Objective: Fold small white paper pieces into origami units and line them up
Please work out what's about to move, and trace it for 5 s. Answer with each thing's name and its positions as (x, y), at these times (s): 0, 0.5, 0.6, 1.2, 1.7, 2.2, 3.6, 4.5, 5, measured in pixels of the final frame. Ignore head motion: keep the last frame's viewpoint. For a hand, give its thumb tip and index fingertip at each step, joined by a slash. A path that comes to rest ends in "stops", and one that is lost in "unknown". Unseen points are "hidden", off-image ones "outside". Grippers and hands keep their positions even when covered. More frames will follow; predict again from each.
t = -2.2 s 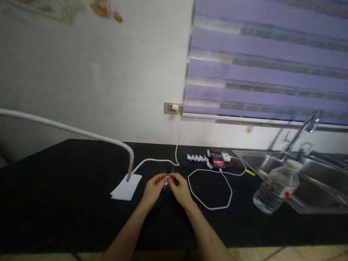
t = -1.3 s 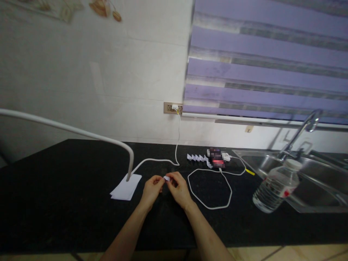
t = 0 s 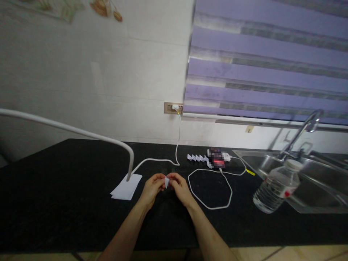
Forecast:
left hand: (165, 179)/(165, 178) (166, 182)/(166, 178) (166, 181)/(165, 177) (169, 182)/(167, 181) (167, 182)/(167, 181) (163, 182)/(164, 180) (164, 185)/(165, 185) stops
right hand: (171, 181)/(167, 178) (169, 181)/(167, 179) (169, 182)/(167, 179) (171, 181)/(169, 181) (171, 181)/(170, 183) (172, 181)/(170, 182) (170, 184)/(169, 185) stops

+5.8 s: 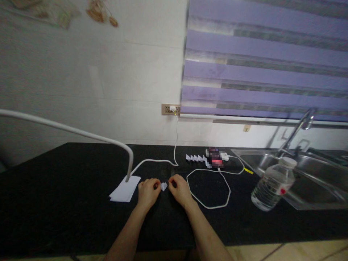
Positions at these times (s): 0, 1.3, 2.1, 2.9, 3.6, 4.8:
small folded white origami unit: (164, 186) (165, 178) (165, 180) (164, 182) stops
left hand: (159, 185)/(161, 185) (160, 178)/(159, 178) (165, 182)/(163, 176) (163, 181)/(163, 175) (163, 181)/(163, 176) (165, 182)/(165, 181)

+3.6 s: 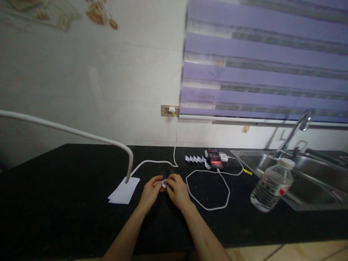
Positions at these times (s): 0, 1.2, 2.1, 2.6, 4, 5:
left hand: (162, 182)/(163, 178) (165, 184)/(165, 182) (163, 183)/(167, 183) (163, 181)/(164, 182) (164, 184)/(166, 186) (164, 182)/(165, 185)

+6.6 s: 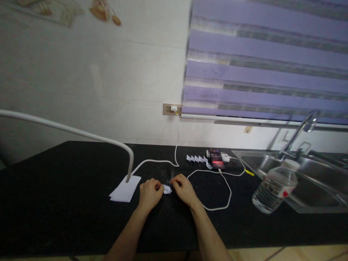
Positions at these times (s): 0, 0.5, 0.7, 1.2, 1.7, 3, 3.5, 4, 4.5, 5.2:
small folded white origami unit: (167, 189) (167, 189) (168, 192) (167, 193) (168, 184) (168, 183) (165, 184) (183, 174) hidden hidden
left hand: (161, 185)/(161, 189) (163, 183)/(164, 186) (165, 185)/(165, 187) (164, 188)/(166, 187) (165, 181)/(168, 181) (165, 184)/(167, 186) stops
right hand: (175, 182)/(171, 184) (172, 187)/(175, 192) (173, 186)/(174, 191) (171, 188)/(170, 191) (174, 181)/(171, 179) (173, 180)/(172, 183) (169, 186)/(167, 184) (186, 173)/(186, 175) (205, 163)/(205, 162) (204, 162)/(207, 162)

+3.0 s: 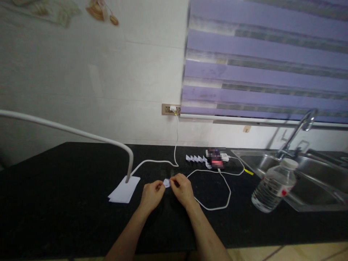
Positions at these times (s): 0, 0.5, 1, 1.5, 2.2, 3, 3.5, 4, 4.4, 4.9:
small folded white origami unit: (167, 183) (164, 184) (183, 174) hidden hidden (203, 165) stops
stack of white paper sheets: (125, 190) (125, 190) (125, 190) (125, 190) (125, 190) (125, 190) (125, 190) (132, 188) (136, 186) (153, 186)
right hand: (173, 180)/(171, 183) (169, 186)/(166, 184) (185, 173)/(185, 175) (204, 162)/(204, 162) (203, 162)/(206, 162) (215, 165)/(216, 167) (171, 180)/(172, 182) (161, 183)/(160, 184) (159, 183)/(158, 181) (160, 182)/(165, 176)

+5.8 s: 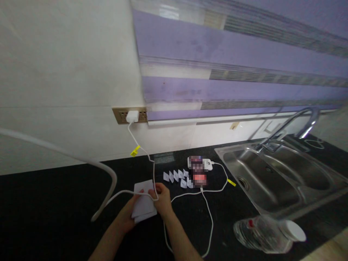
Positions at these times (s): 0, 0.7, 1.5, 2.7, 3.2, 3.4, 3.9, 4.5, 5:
stack of white paper sheets: (144, 202) (155, 187) (138, 201) outside outside outside outside outside outside
single white paper sheet: hidden hidden hidden (117, 248) (118, 254) (120, 249) (129, 238) (131, 237) (127, 250)
left hand: (146, 193)/(149, 193) (157, 183)/(160, 183) (144, 193)/(147, 190) (105, 249)/(113, 235) (110, 251)/(116, 242) (109, 248)/(115, 237) (90, 236)/(82, 223) (83, 249)/(68, 239) (122, 254)/(125, 245)
right hand: (151, 191)/(151, 187) (161, 177)/(160, 178) (149, 189)/(150, 190) (130, 232)/(127, 234) (132, 234)/(131, 240) (135, 231)/(133, 238) (141, 228)/(140, 217) (141, 229)/(142, 214) (135, 242)/(136, 228)

